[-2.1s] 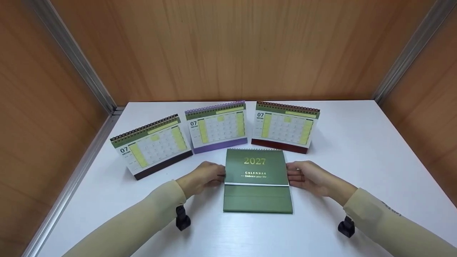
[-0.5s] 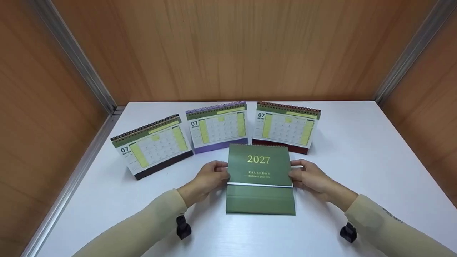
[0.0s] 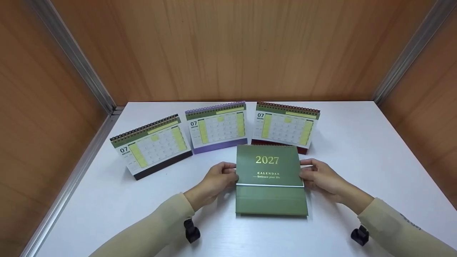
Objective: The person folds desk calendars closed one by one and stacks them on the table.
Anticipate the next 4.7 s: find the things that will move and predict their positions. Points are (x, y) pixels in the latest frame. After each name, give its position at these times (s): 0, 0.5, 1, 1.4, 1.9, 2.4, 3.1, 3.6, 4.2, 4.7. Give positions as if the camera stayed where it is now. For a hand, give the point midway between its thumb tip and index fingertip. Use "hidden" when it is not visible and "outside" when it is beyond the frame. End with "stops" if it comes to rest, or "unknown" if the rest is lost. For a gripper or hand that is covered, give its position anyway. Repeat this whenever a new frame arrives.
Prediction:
green 2027 desk calendar: (270, 179) (285, 182) (303, 183) (314, 184) (327, 184) (339, 183) (350, 180) (350, 175) (350, 171) (352, 170)
left hand: (234, 173) (249, 174) (267, 175) (278, 175) (291, 176) (304, 175) (316, 173) (317, 169) (318, 167) (321, 166)
right hand: (296, 169) (311, 172) (328, 172) (337, 172) (347, 173) (358, 171) (370, 169) (371, 163) (369, 159) (371, 159)

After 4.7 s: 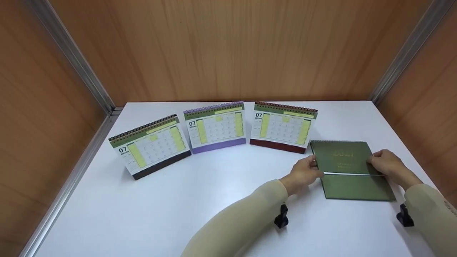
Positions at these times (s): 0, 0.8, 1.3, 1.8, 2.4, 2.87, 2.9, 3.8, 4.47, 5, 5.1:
left hand: (319, 165) (320, 166) (321, 167) (321, 167) (316, 167) (294, 159) (292, 157) (251, 129) (246, 124) (251, 126) (252, 126)
right hand: (369, 158) (370, 158) (370, 158) (370, 157) (370, 157) (371, 149) (370, 148) (350, 125) (329, 111) (319, 114) (318, 114)

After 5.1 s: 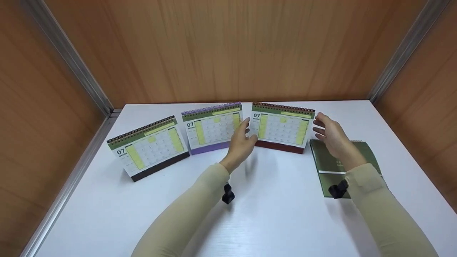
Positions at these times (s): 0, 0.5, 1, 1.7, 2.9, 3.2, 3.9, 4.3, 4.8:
right hand: (316, 114) (307, 117) (306, 116) (306, 115) (312, 96) (313, 94) (315, 94) (315, 94) (317, 97)

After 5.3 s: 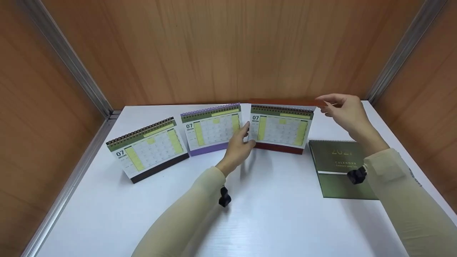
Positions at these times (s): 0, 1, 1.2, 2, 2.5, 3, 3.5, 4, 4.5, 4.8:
right hand: (316, 101) (315, 108) (315, 110) (312, 122) (311, 126) (310, 127) (308, 128) (309, 128) (314, 120) (314, 114)

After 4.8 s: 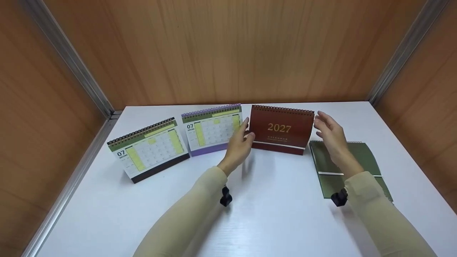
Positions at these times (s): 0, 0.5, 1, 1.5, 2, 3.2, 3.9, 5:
dark red 2027 desk calendar: (280, 130) (280, 130) (280, 131) (280, 132) (281, 135) (267, 155) (264, 159) (264, 163)
left hand: (247, 125) (247, 122) (247, 122) (247, 124) (246, 125) (231, 139) (228, 144) (230, 147)
right hand: (314, 115) (310, 116) (308, 117) (309, 117) (311, 118) (294, 133) (289, 138) (287, 141)

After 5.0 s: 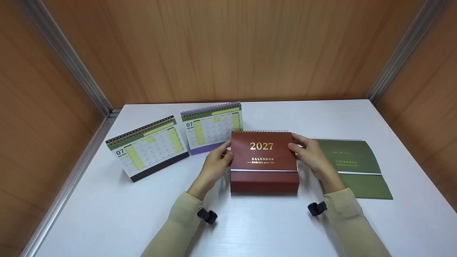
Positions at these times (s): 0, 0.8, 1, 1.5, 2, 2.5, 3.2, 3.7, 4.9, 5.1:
dark red 2027 desk calendar: (264, 161) (263, 166) (264, 167) (264, 170) (264, 171) (264, 172) stops
left hand: (229, 145) (230, 150) (230, 151) (232, 153) (231, 155) (231, 156) (231, 158) (231, 158) (236, 143) (237, 143)
right hand: (287, 139) (284, 144) (283, 145) (284, 148) (283, 149) (284, 150) (283, 152) (283, 152) (279, 142) (276, 141)

